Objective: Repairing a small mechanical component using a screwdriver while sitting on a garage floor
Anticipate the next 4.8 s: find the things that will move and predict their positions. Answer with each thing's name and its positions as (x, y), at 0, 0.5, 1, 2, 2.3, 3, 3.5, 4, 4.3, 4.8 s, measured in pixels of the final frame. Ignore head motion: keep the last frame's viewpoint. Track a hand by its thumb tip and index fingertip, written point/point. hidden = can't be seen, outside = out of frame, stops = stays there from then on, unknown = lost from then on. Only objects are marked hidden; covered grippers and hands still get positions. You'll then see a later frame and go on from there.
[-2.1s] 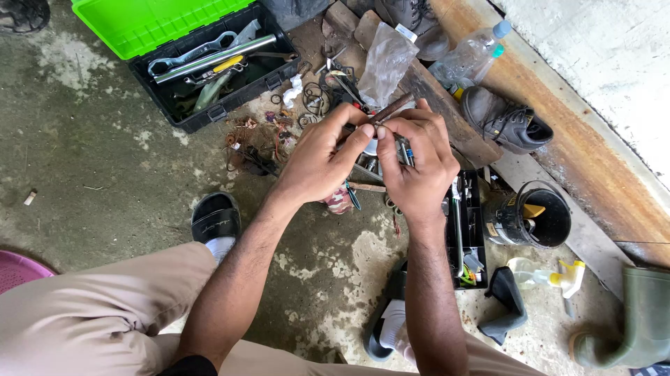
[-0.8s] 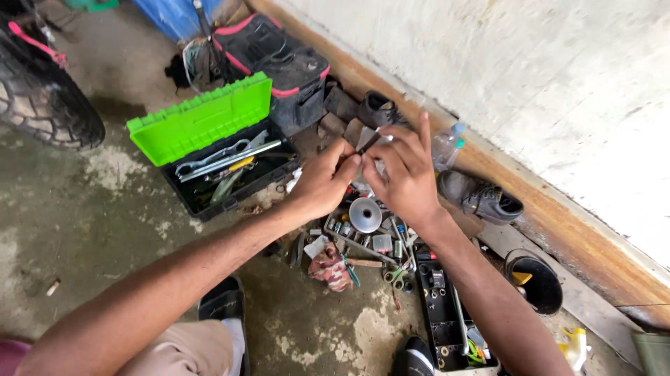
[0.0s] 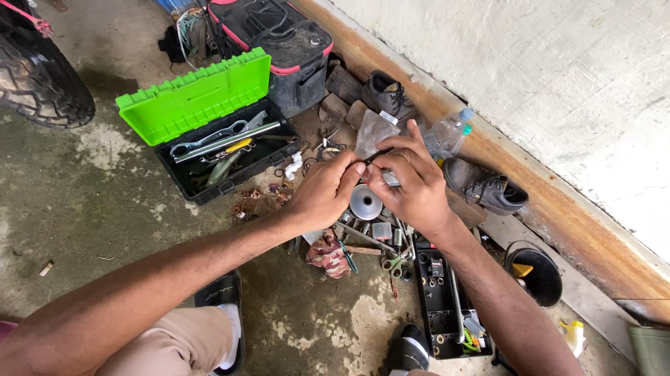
dark brown metal rod: (375, 157) (389, 162) (392, 169) (390, 174) (389, 172) stops
left hand: (359, 166)/(363, 174) (376, 165)/(380, 177) (373, 172)/(380, 187) (378, 179)/(383, 185) (377, 182)/(380, 184) (373, 185)/(372, 184) (371, 182)/(370, 182) (371, 182)/(370, 186) (370, 181)/(371, 185) (367, 176)/(369, 184)
right hand: (372, 160)/(375, 166) (389, 164)/(391, 172) (394, 177)/(394, 183) (392, 174)/(396, 180) (389, 175)/(393, 182) (386, 177)/(388, 186) stops

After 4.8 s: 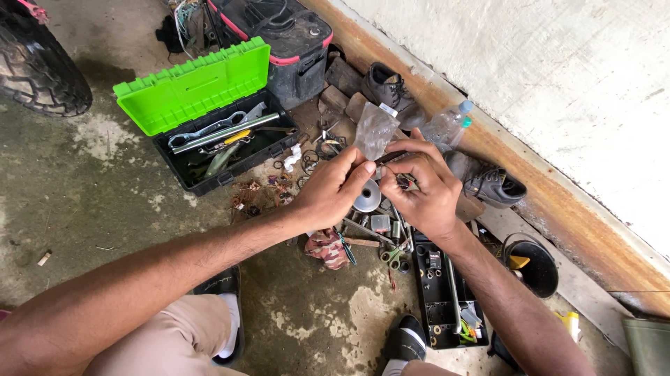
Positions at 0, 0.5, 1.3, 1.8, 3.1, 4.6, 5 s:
left hand: (367, 164)/(368, 173) (365, 160)/(372, 185) (372, 169)/(374, 192) (368, 168)/(369, 193) (366, 175)/(366, 177) (366, 158)/(374, 187) (369, 159)/(377, 186)

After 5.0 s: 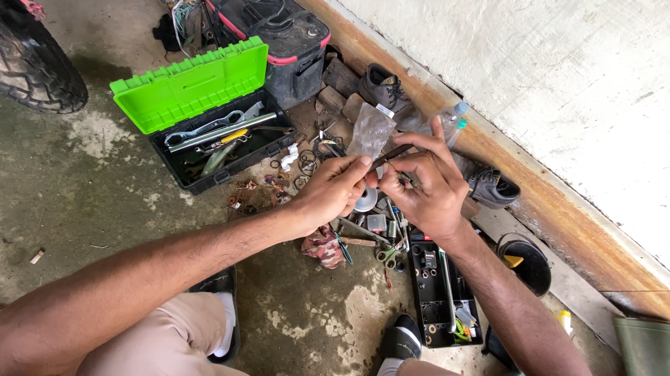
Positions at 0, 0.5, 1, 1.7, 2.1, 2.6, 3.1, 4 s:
left hand: (366, 158)/(374, 184) (368, 155)/(372, 184) (378, 171)/(378, 189) (374, 168)/(381, 184) (372, 162)/(381, 185) (373, 164)/(384, 179) stops

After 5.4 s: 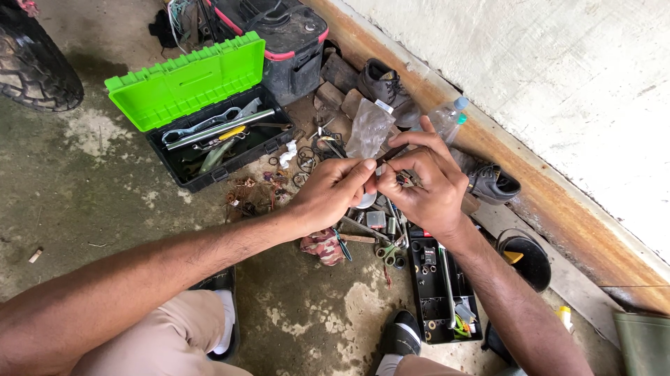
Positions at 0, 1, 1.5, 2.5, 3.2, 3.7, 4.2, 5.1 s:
left hand: (370, 159)/(372, 194) (371, 161)/(369, 200) (370, 162)/(369, 199) (371, 170)/(369, 201) (365, 175)/(368, 173) (365, 169)/(369, 169) (370, 167)/(370, 176) (366, 164)/(367, 179)

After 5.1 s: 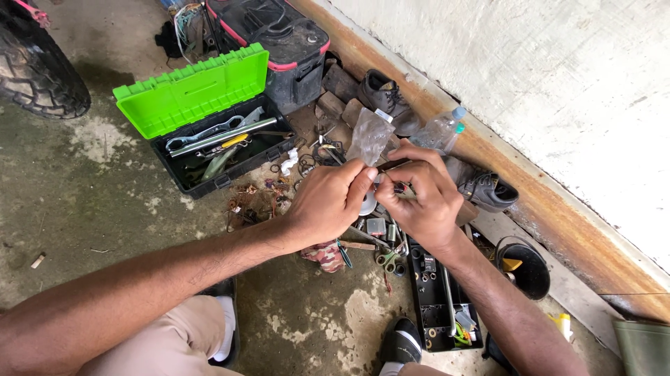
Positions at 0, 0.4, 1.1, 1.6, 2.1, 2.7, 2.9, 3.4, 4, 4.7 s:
dark brown metal rod: (387, 166) (387, 165) (379, 168) (379, 168) (382, 165) (385, 169) (384, 170) (386, 169) (383, 144) (391, 146)
left hand: (368, 171)/(369, 186) (366, 168)/(371, 199) (365, 178)/(368, 172) (369, 178)/(369, 173) (366, 170)/(372, 179) (366, 166)/(366, 196) (366, 168)/(369, 196) (370, 176)/(371, 188) (365, 161)/(366, 164) (373, 163)/(372, 165)
right hand: (383, 168)/(385, 177) (385, 166)/(386, 176) (382, 165)/(384, 176) (383, 164)/(386, 176) (384, 164)/(384, 176) (385, 171)/(386, 181) (383, 172)/(387, 182) (387, 170)/(389, 179) (401, 162)/(400, 154) (397, 155)/(397, 151)

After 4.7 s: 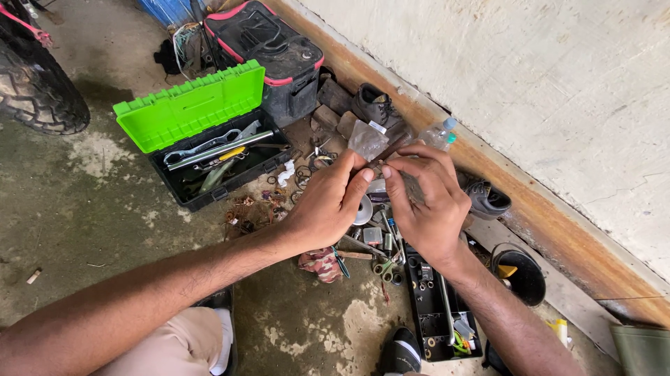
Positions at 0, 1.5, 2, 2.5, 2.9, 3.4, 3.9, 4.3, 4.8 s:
left hand: (367, 173)/(366, 175) (373, 171)/(380, 190) (373, 174)/(380, 202) (373, 172)/(378, 201) (372, 172)/(380, 202) (372, 172)/(380, 206) (374, 176)/(380, 212) (367, 174)/(375, 183) (364, 174)/(368, 185)
right hand: (389, 164)/(389, 161) (386, 168)/(388, 169) (387, 169)/(389, 169) (389, 170)/(389, 172) (386, 168)/(386, 170) (390, 170)/(389, 174) (388, 173)/(390, 176) (380, 173)/(382, 176) (380, 174)/(380, 177)

